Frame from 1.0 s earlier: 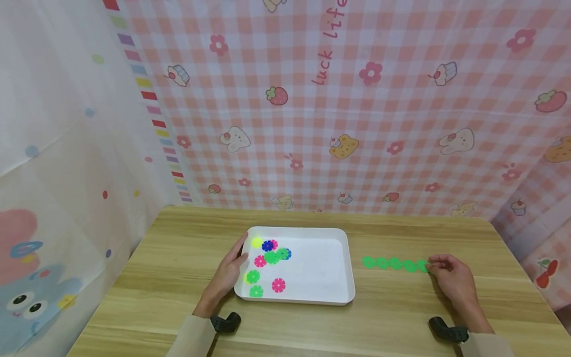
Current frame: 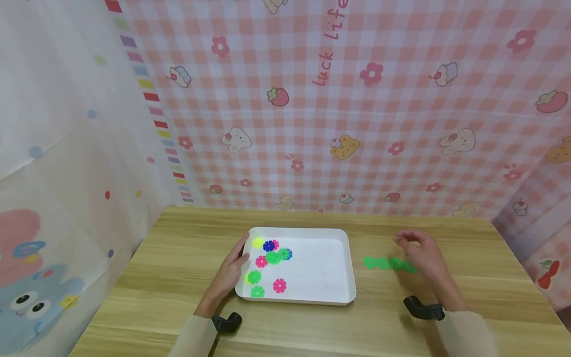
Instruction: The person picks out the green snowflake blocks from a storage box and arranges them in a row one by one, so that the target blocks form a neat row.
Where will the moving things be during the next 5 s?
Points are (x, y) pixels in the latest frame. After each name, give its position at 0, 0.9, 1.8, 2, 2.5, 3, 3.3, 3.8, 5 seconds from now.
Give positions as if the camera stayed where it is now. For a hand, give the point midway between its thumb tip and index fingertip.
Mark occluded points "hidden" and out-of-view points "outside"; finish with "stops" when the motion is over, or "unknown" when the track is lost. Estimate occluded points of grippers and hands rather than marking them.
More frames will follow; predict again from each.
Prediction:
green snowflake block: (285, 255) (285, 255) (284, 255) (285, 255) (285, 257) (289, 260) (299, 257) (322, 247) (422, 249)
right hand: (388, 234) (292, 246) (282, 252) (282, 253) (285, 254) (289, 254) (297, 251) (319, 242) (415, 242)

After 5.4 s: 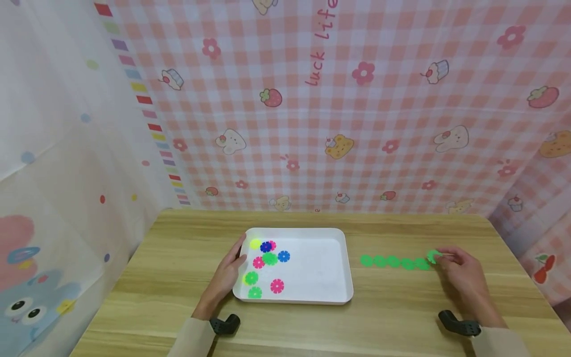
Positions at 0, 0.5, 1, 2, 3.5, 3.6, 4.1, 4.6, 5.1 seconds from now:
right hand: (427, 249) (431, 254) (431, 255) (407, 235) (260, 276) (257, 280) (255, 283) (259, 279) (261, 281)

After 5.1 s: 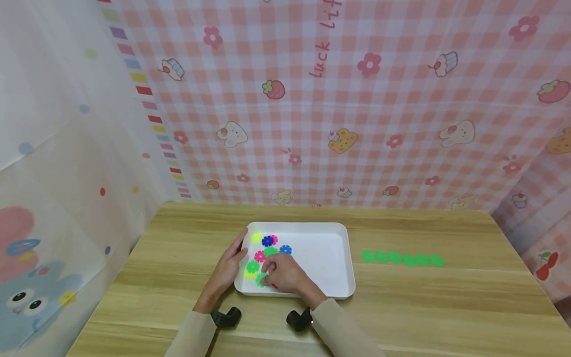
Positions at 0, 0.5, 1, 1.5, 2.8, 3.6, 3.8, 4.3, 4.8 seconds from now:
green snowflake block: (261, 280) (262, 276) (269, 264) (291, 253) (413, 233) (453, 252) (454, 258) (452, 260) (449, 261)
right hand: (262, 275) (263, 272) (268, 259) (290, 247) (407, 227) (444, 245) (446, 251) stops

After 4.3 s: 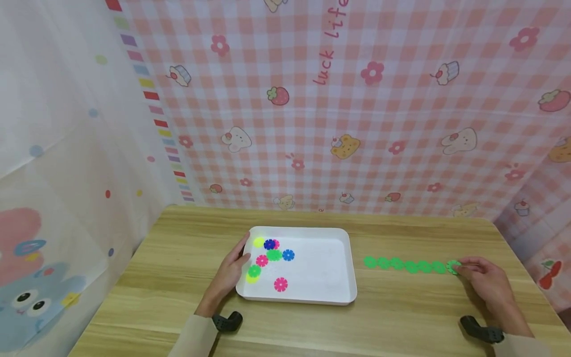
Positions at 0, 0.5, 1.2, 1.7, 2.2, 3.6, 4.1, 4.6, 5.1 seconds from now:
right hand: (446, 261) (447, 260) (449, 257) (388, 241) (319, 253) (256, 264) stops

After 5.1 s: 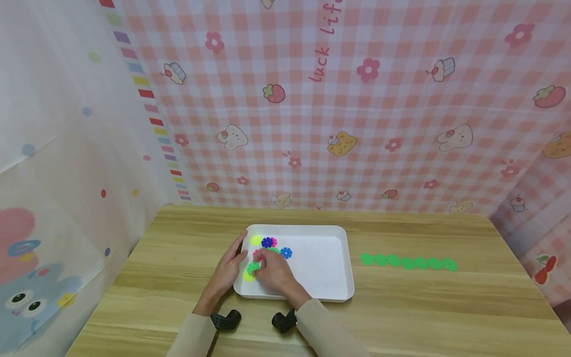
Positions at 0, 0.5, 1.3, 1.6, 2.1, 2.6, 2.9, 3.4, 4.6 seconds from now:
green snowflake block: (253, 268) (255, 267) (285, 253) (309, 242) (366, 234) (420, 239) (450, 249) (465, 257) (464, 266)
right hand: (255, 265) (256, 262) (283, 248) (307, 239) (362, 227) (413, 233) (440, 243) (458, 250) (458, 257)

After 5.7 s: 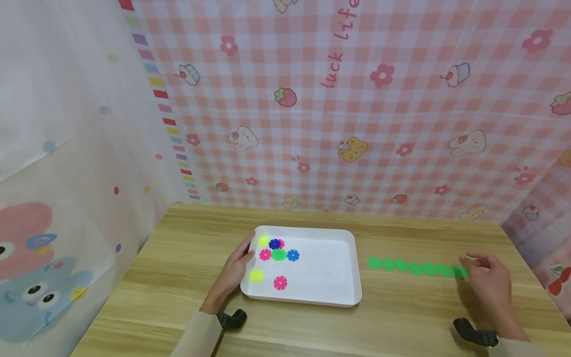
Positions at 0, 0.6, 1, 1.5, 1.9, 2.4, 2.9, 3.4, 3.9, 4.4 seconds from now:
right hand: (453, 251) (363, 234) (312, 239) (281, 248) (278, 251) (276, 251) (276, 254) (277, 256) (277, 257) (284, 251)

